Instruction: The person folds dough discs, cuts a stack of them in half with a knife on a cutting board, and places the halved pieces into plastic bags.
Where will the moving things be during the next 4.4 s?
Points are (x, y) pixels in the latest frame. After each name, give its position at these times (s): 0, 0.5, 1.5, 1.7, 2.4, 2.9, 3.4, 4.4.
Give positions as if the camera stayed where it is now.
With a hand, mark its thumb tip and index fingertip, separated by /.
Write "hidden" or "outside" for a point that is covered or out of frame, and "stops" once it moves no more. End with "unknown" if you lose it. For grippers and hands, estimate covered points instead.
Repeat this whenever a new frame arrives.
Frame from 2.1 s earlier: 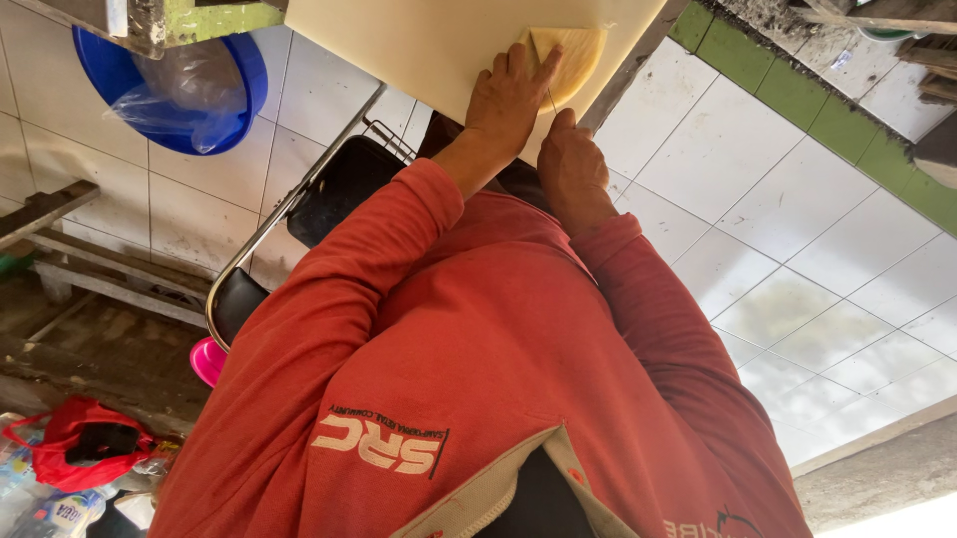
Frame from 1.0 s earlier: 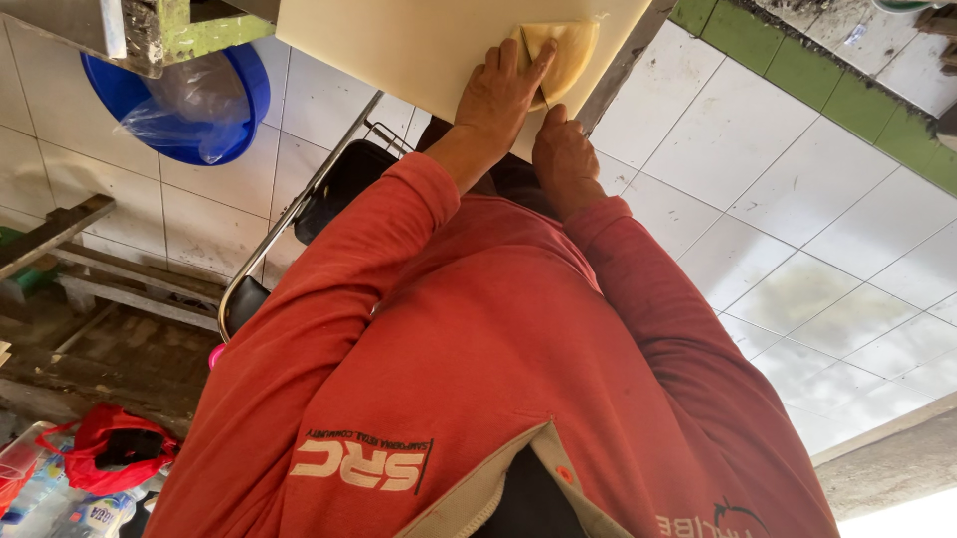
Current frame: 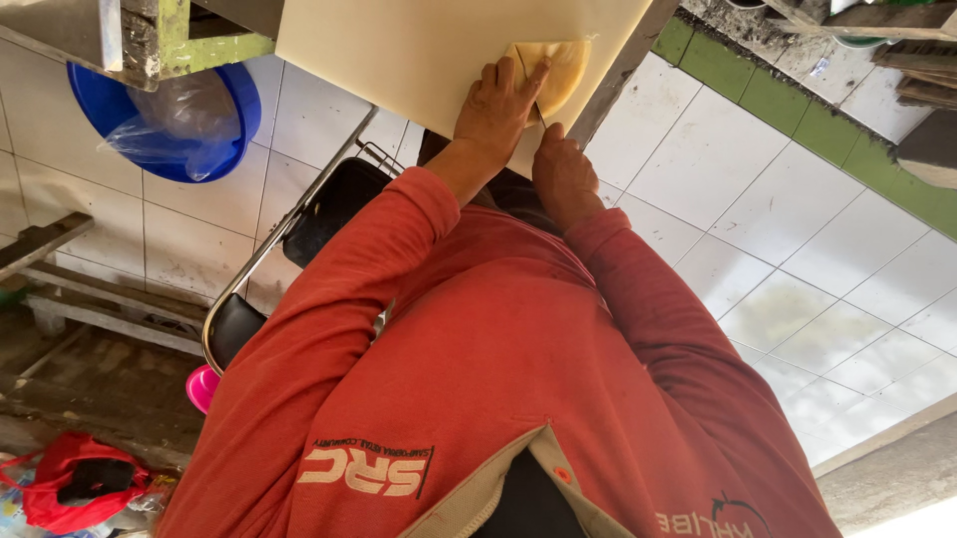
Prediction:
knife with gray handle: (538, 112) (544, 126) outside (588, 21) stops
folded dough wedge: (517, 75) (522, 75) (518, 101) (514, 107) (466, 83) (479, 112) stops
folded dough wedge: (559, 69) (558, 80) (527, 90) (527, 90) (527, 90) (562, 133) (566, 137) (482, 116)
left hand: (509, 113)/(542, 54) (506, 118)/(544, 59) (519, 117)/(500, 105) (517, 111)/(507, 101) (475, 101)/(453, 78) (458, 116)/(431, 81) (456, 121)/(431, 84) (493, 142)/(496, 95)
right hand: (550, 148)/(557, 146) (558, 166)/(567, 156) (587, 23)/outside (555, 101)/(569, 106) (496, 94)/(508, 72) (584, 134)/(588, 101) (585, 135)/(590, 114) (505, 130)/(511, 116)

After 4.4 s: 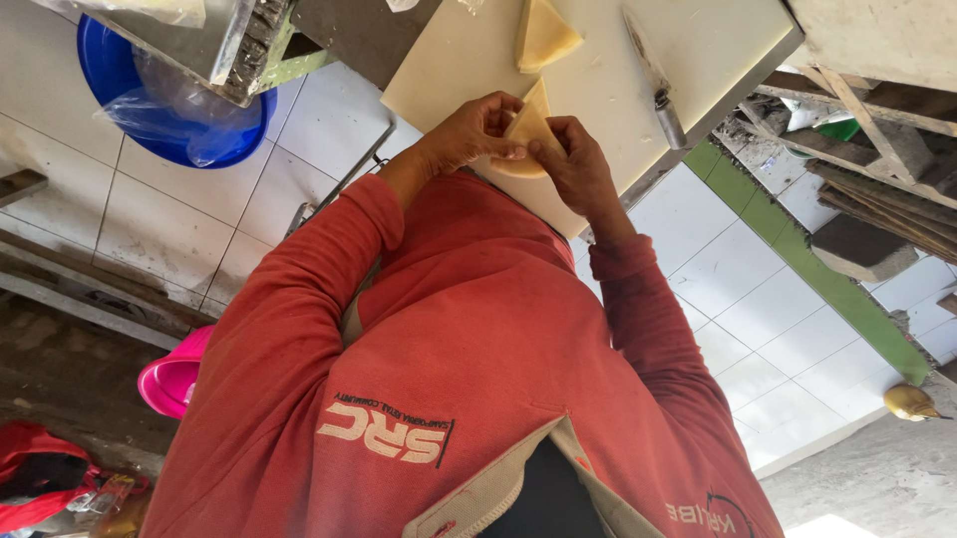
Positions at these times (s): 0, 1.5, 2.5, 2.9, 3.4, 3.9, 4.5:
folded dough wedge: (520, 158) (520, 158) (520, 158) (520, 158) (529, 123) (533, 116) (531, 112)
folded dough wedge: (528, 129) (523, 125) (523, 125) (523, 125) (530, 127) (530, 116) (518, 106)
folded dough wedge: (544, 36) (524, 34) (517, 22) (522, 12) (530, 94) (534, 98) (536, 102)
left hand: (522, 153)/(528, 110) (446, 116)/(434, 95) (475, 95)/(463, 72) (523, 69)/outside (526, 136)/(513, 93) (524, 131)/(513, 96) (514, 121)/(506, 91)
right hand: (534, 144)/(539, 131) (534, 57)/(556, 25) (522, 46)/(543, 19) (525, 45)/(544, 26) (535, 120)/(547, 112) (542, 117)/(552, 103) (538, 107)/(547, 100)

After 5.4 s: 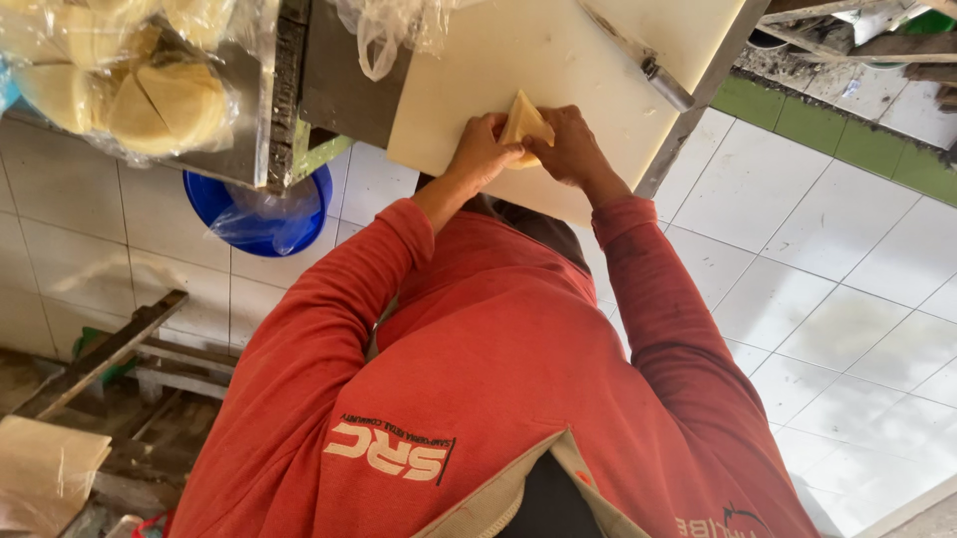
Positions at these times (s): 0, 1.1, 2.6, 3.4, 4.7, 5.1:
folded dough wedge: (523, 131) (535, 135) (548, 154) (555, 145) (587, 206) (617, 213)
folded dough wedge: (523, 127) (534, 131) (544, 155) (549, 147) (588, 209) (621, 216)
folded dough wedge: (523, 123) (533, 123) (552, 158) (556, 150) (582, 221) (621, 222)
left hand: (524, 149)/(512, 124) (534, 151)/(525, 120) (549, 134)/(539, 114) (549, 127)/(531, 112) (584, 223)/(591, 165) outside
right hand: (527, 142)/(540, 112) (531, 144)/(537, 94) (555, 160)/(559, 163) (561, 144)/(570, 155) (611, 219)/(564, 177) (635, 219)/(612, 192)

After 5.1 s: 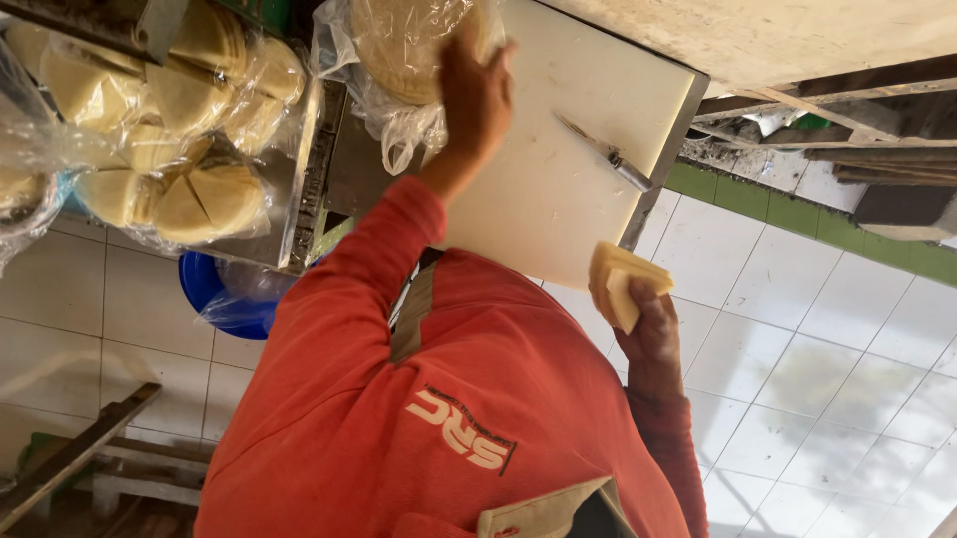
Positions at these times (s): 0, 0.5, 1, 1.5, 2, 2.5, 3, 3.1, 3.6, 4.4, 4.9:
folded dough wedge: (621, 279) (639, 301) (612, 237) (637, 230) (651, 227) (691, 186) (732, 177) (721, 176) (672, 148) (421, 198) (396, 154)
folded dough wedge: (624, 282) (643, 303) (616, 241) (638, 231) (653, 229) (694, 188) (737, 180) (726, 178) (675, 150) (421, 198) (396, 154)
folded dough wedge: (628, 285) (649, 304) (621, 244) (641, 233) (656, 231) (697, 191) (742, 182) (731, 181) (678, 152) (421, 198) (396, 154)
clear plastic bag: hidden hidden (594, 146) (580, 199) (657, 230) (704, 237) (738, 214) (724, 216) (676, 225) (452, 228) (429, 203)
left hand: (513, 79)/(518, 53) (442, 5)/outside (542, 147)/(578, 120) (606, 281)/(692, 253) (639, 339)/(739, 333) (688, 347)/(815, 357) (675, 329)/(706, 280) (659, 314)/(695, 270) (651, 338)/(707, 308) (503, 307)/(518, 263) (435, 250)/(409, 205)
right hand: (641, 282)/(619, 261) (669, 303)/(636, 280) (641, 243)/(617, 209) (641, 246)/(636, 240) (654, 253)/(677, 231) (677, 233)/(715, 211) (679, 218)/(733, 197) (678, 215)/(735, 195) (646, 190)/(705, 169) (432, 205)/(428, 209) (401, 171)/(406, 171)

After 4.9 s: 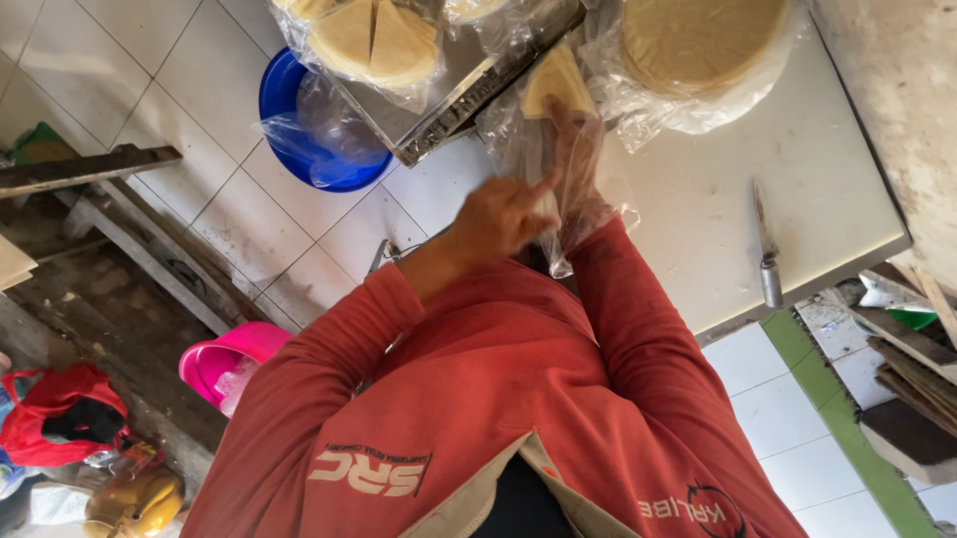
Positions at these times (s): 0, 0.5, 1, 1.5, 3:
folded dough wedge: (556, 85) (538, 80) (548, 85) (543, 90) (276, 3)
folded dough wedge: (556, 85) (538, 80) (548, 85) (543, 90) (276, 3)
folded dough wedge: (556, 85) (538, 80) (548, 85) (543, 90) (276, 3)
clear plastic bag: (556, 157) (549, 155) (566, 161) (560, 165) (347, 69)
left hand: (555, 226)/(560, 167) (554, 154)/(557, 90) (559, 163)/(566, 102) (546, 138)/(541, 86) (286, 4)/outside
right hand: (553, 109)/(551, 106) (539, 130)/(534, 120) (668, 200)/(659, 203) (689, 58)/(715, 69) (551, 181)/(554, 178)

